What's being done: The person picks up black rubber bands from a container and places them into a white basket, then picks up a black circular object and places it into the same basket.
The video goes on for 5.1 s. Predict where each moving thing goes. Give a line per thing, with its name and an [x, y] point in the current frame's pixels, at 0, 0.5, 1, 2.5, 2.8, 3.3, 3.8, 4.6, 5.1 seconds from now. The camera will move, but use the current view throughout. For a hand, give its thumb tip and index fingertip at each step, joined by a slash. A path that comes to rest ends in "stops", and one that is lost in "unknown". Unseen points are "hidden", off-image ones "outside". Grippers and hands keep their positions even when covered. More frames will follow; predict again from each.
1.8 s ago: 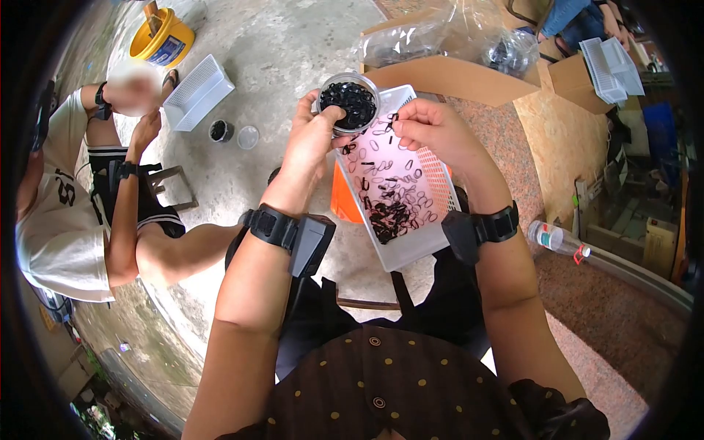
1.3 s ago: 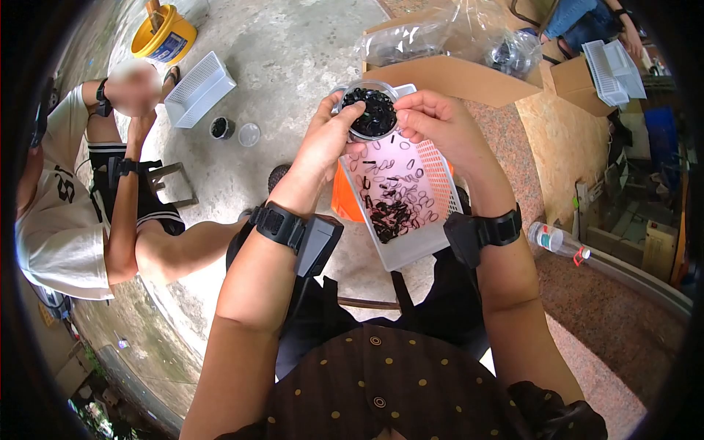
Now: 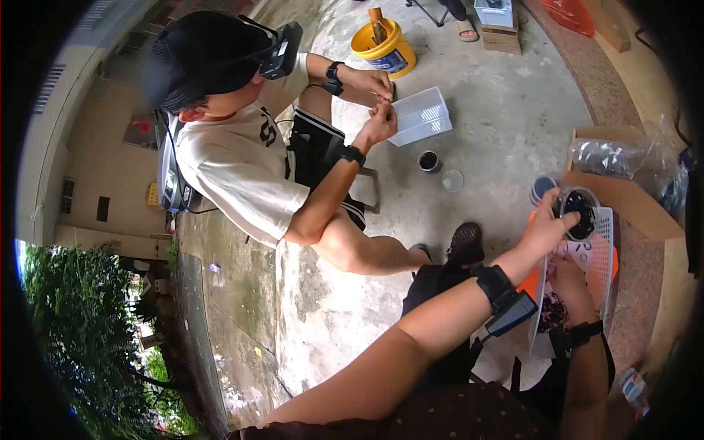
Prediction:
small pinch of black rubber bands: hidden hidden hidden hidden hidden hidden hidden [586, 243] [598, 226]
left hand: [572, 212]/[558, 189] [578, 213]/[561, 190] [581, 219]/[565, 195] [574, 210]/[560, 191] [576, 222]/[564, 195] [568, 198]/[562, 188] [571, 202]/[561, 190] [572, 206]/[558, 191] [572, 211]/[559, 194]
right hand: [553, 273]/[554, 260] [562, 267]/[562, 265] [554, 282]/[555, 276] [605, 235]/[605, 229] [601, 230]/[603, 216] [575, 258]/[578, 257] [570, 265]/[571, 264] [591, 245]/[589, 239] [602, 232]/[599, 229]

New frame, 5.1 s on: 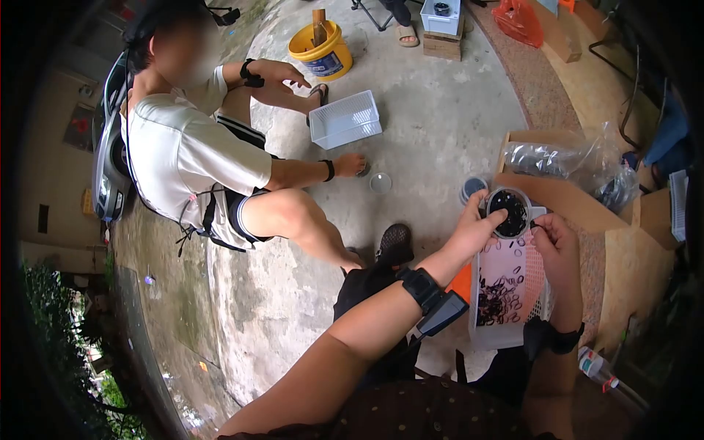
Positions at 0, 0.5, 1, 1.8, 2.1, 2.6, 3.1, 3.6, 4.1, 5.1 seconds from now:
round clear container of black rubber bands: [507, 212] [511, 218] [513, 219] [512, 221] [508, 216] [511, 214] [496, 203] [512, 223] [514, 222] [505, 205]
left hand: [504, 211]/[490, 195] [510, 216]/[495, 199] [510, 215]/[496, 200] [512, 214]/[495, 200] [507, 216]/[494, 198] [508, 212]/[500, 200] [490, 198]/[480, 189] [503, 214]/[492, 202] [509, 210]/[497, 199] [500, 195]/[492, 190]
right hand: [537, 229]/[533, 226] [531, 225]/[531, 222] [529, 223]/[531, 216] [528, 224]/[529, 216] [532, 224]/[530, 216] [539, 224]/[542, 214] [516, 238]/[518, 234] [494, 248]/[496, 239] [490, 241]/[492, 230] [510, 246]/[509, 242]

